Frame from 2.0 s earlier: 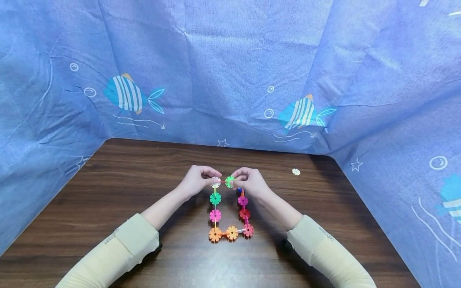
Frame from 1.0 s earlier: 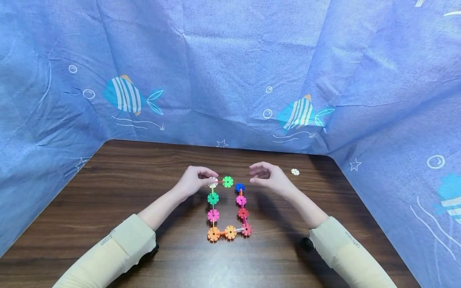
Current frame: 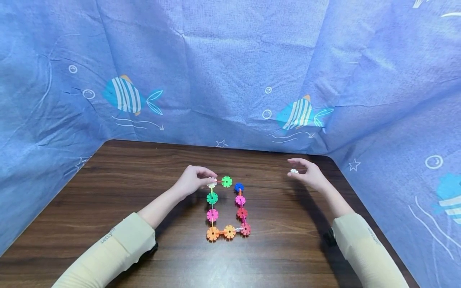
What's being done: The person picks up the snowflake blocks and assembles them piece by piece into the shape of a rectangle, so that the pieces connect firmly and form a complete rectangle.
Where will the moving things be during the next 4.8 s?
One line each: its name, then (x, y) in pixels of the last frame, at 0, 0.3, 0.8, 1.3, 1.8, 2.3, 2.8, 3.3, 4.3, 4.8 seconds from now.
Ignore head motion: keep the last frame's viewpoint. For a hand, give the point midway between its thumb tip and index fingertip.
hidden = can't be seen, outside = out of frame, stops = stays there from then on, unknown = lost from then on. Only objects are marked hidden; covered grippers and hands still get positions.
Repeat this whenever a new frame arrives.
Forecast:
white snowflake block: (294, 171) (294, 171) (294, 172) (293, 174) (293, 174) (289, 175) (280, 171) (269, 168) (246, 175) (239, 180)
right hand: (290, 168) (295, 169) (295, 172) (295, 172) (294, 175) (291, 175) (281, 171) (270, 168) (245, 173) (239, 178)

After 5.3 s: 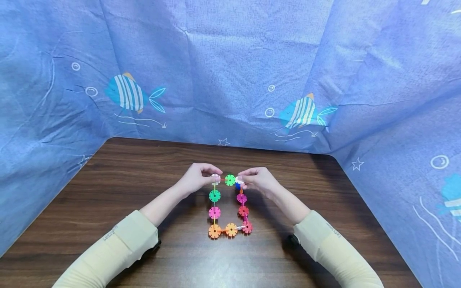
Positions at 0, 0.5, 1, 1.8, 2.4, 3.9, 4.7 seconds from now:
right hand: (239, 177) (238, 177) (236, 178) (234, 179) (235, 178) (245, 176) (249, 173)

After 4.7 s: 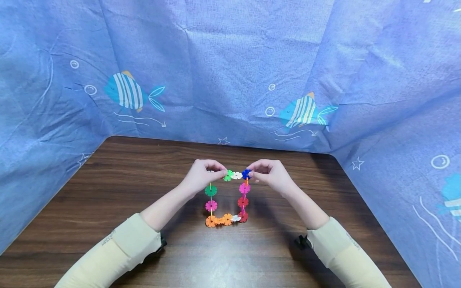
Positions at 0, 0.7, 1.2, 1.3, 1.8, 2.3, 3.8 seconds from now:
multicolored snowflake block rectangle: (228, 198) (228, 201) (226, 200) (226, 199) (238, 185) (243, 172) (231, 184)
white snowflake block: (238, 175) (238, 179) (237, 178) (237, 178) (251, 166) (264, 153) (253, 187)
left hand: (227, 173) (229, 176) (228, 174) (229, 174) (219, 170) (213, 187) (206, 168)
right hand: (249, 173) (248, 178) (246, 177) (247, 177) (261, 166) (275, 156) (255, 197)

